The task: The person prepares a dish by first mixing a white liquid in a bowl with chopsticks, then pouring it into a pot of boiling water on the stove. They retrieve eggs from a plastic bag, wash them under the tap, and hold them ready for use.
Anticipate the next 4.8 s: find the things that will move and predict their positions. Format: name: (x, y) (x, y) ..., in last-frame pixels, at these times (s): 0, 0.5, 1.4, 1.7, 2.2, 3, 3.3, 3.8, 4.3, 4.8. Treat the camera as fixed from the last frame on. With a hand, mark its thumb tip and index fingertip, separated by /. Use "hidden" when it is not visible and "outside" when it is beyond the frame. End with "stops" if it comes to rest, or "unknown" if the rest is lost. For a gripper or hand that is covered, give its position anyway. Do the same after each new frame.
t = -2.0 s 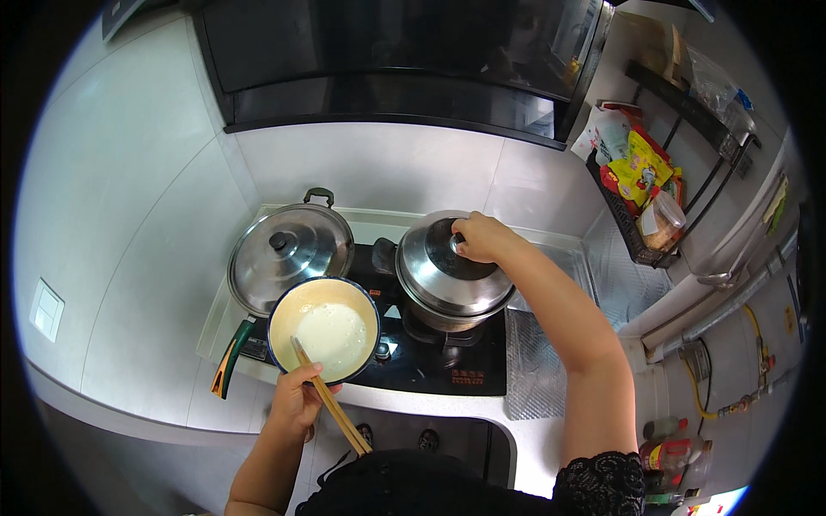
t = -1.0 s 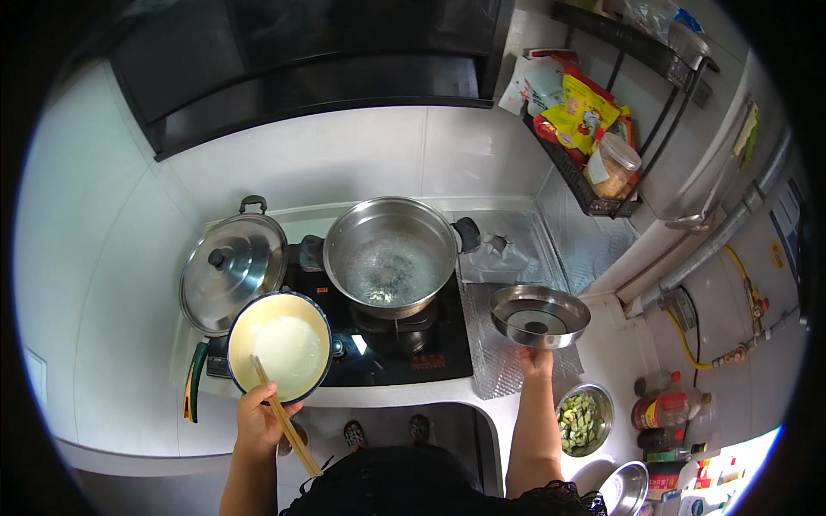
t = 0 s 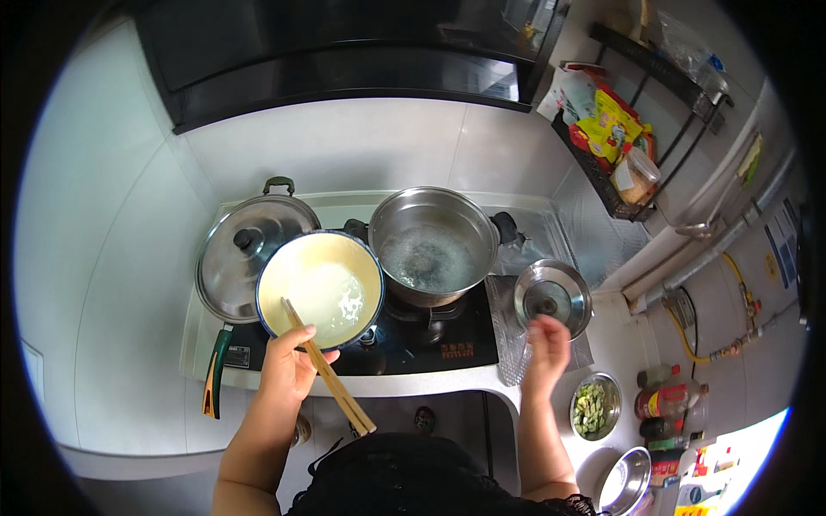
cream enamel bowl with blue rim: (320, 290) (354, 249) (408, 217) (387, 209) (399, 200) (425, 196) (427, 206) (411, 202) (412, 205) (396, 187)
pair of wooden chopsticks: (327, 369) (341, 325) (464, 215) (490, 224) (446, 260) (440, 265) (439, 261) (434, 281) (452, 267) (442, 267)
left hand: (308, 327)/(309, 316) (338, 277)/(347, 273) (354, 184)/(381, 209) (352, 177)/(363, 202) (376, 174)/(366, 186) (412, 226)/(405, 173) (406, 257)/(408, 185) (393, 258)/(389, 182) (396, 250)/(387, 181) (375, 189)/(358, 171)
right hand: (524, 338)/(534, 327) (335, 368)/(332, 340) (471, 240)/(474, 225) (499, 235)/(502, 226) (452, 271)/(452, 264) (446, 273)/(446, 267) (440, 272)/(440, 267) (437, 280)/(440, 278) (445, 274)/(448, 269) (441, 270)/(442, 266)

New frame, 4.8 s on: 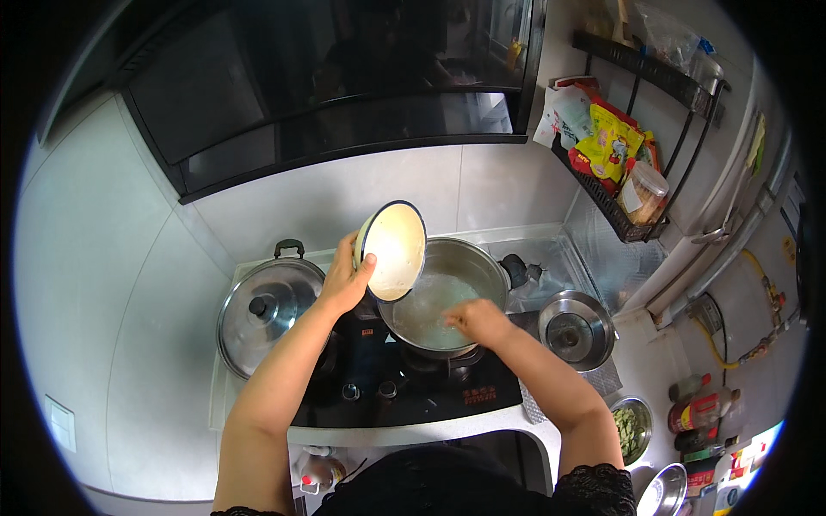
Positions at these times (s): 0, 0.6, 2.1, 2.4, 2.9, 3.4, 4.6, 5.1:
cream enamel bowl with blue rim: (392, 250) (388, 253) (415, 269) (410, 268) (409, 269) (401, 267) (409, 258) (407, 261)
pair of wooden chopsticks: (450, 320) (446, 311) (446, 299) (445, 306) (451, 318) (445, 305) (440, 315) (428, 328)
left hand: (370, 257)/(355, 236) (368, 252)/(355, 237) (390, 272)/(385, 241) (391, 275)/(382, 241) (389, 284)/(380, 242) (369, 264)/(372, 243) (395, 292)/(382, 238) (400, 293)/(386, 240)
right hand: (449, 324)/(451, 319) (443, 325)/(443, 320) (464, 331)/(464, 319) (466, 329)/(468, 319) (468, 332)/(469, 320) (462, 335)/(462, 323) (441, 327)/(446, 324) (433, 329)/(436, 325)

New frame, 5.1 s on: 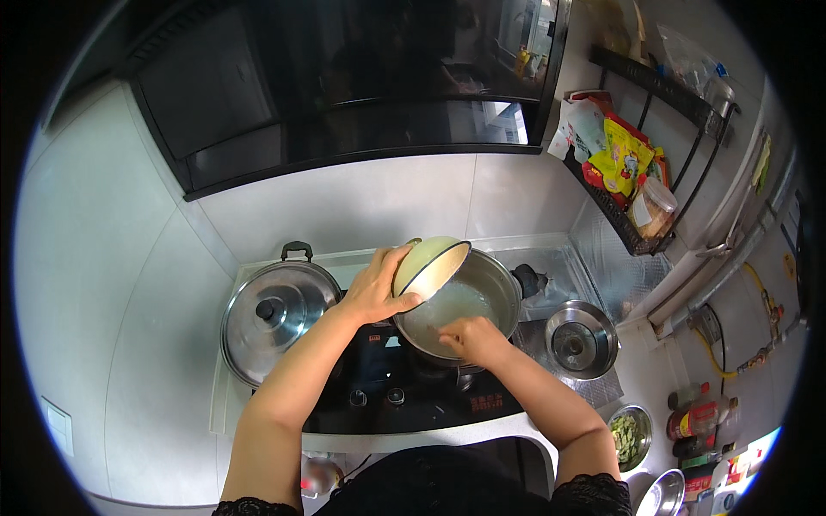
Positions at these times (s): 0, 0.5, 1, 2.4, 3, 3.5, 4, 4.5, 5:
cream enamel bowl with blue rim: (431, 268) (423, 269) (406, 256) (412, 282) (573, 431) outside hidden hidden hidden
pair of wooden chopsticks: (445, 335) (459, 340) (457, 320) (452, 328) (546, 471) hidden hidden hidden hidden
left hand: (423, 301)/(410, 246) (420, 289)/(400, 242) (393, 242)/(375, 248) (380, 292)/(381, 288) (550, 472)/(546, 427) outside unknown
right hand: (451, 336)/(453, 333) (454, 341)/(456, 337) (466, 361)/(470, 348) (468, 379)/(472, 364) outside unknown

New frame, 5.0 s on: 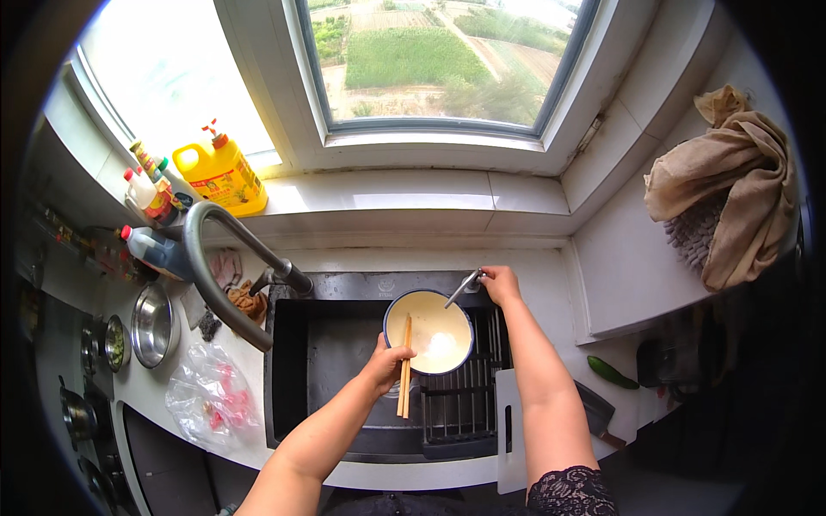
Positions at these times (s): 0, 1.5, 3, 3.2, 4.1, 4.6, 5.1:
cream enamel bowl with blue rim: (429, 332) (426, 334) (267, 408) (171, 457) (105, 461) (85, 445) hidden
pair of wooden chopsticks: (405, 366) (396, 358) (262, 455) (194, 466) (74, 429) (64, 426) hidden
small steel tap handle: (481, 275) (480, 275) (473, 296) (473, 296) hidden hidden hidden
left hand: (413, 352)/(402, 334) (407, 347)/(417, 348) (253, 438)/(276, 419) (160, 485)/(174, 457) (97, 475)/(100, 455) (77, 456)/(82, 440) unknown
right hand: (482, 278)/(482, 268) (481, 278)/(478, 268) (281, 476)/(273, 473) (193, 457)/(200, 458) (69, 426)/(74, 424) unknown

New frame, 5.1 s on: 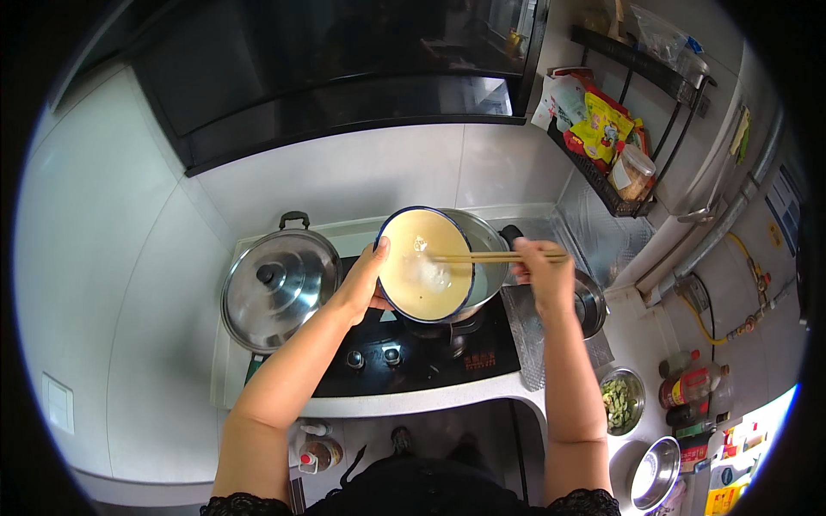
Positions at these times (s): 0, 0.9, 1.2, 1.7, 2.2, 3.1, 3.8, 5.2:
cream enamel bowl with blue rim: (425, 264) (422, 240) (423, 249) (418, 249) (425, 233) (416, 222) (426, 219) (421, 228)
pair of wooden chopsticks: (497, 257) (499, 236) (494, 234) (494, 229) (502, 248) (492, 255) (469, 237) (452, 255)
left hand: (380, 237)/(395, 249) (410, 184)/(405, 233) (410, 193)/(406, 243) (409, 193)/(401, 243) (412, 199)/(411, 219) (386, 218)/(389, 213) (382, 224)/(403, 216) (352, 235)/(408, 227)
right hand: (511, 245)/(511, 257) (514, 216)/(514, 226) (507, 215)/(509, 223) (509, 215)/(512, 223) (524, 226)/(524, 238) (513, 237)/(511, 249) (502, 210)/(500, 226) (446, 271)/(453, 260)

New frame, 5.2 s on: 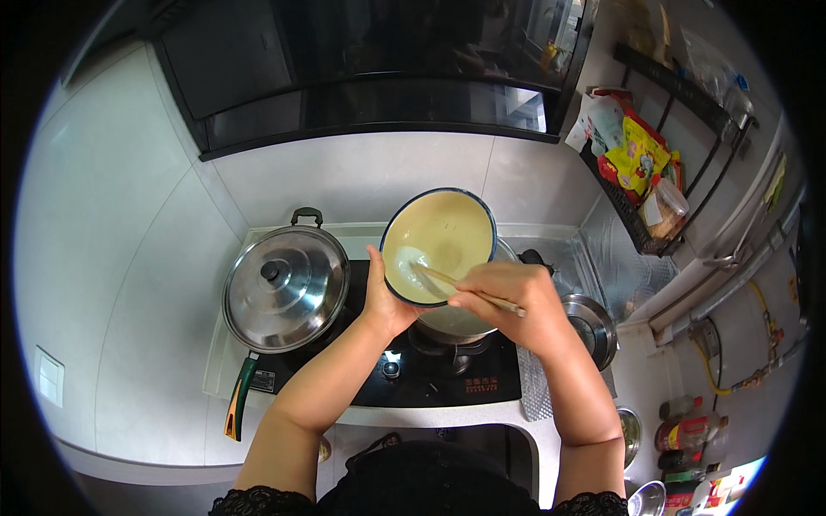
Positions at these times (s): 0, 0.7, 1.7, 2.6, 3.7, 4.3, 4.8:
cream enamel bowl with blue rim: (438, 246) (423, 246) (436, 251) (465, 239) (427, 239) (415, 232) (414, 236)
pair of wooden chopsticks: (467, 288) (489, 282) (502, 269) (475, 296) (466, 318) (488, 287) (520, 294)
left hand: (364, 246)/(424, 243) (361, 231)/(404, 235) (404, 221)/(405, 233) (442, 299)/(445, 219) (419, 259)/(398, 211) (402, 238)/(381, 209) (410, 246)/(383, 213)
right hand: (458, 305)/(467, 294) (500, 270)/(501, 276) (522, 256)/(520, 266) (472, 301)/(468, 295) (463, 320)/(459, 316) (487, 285)/(489, 280) (523, 297)/(525, 291)

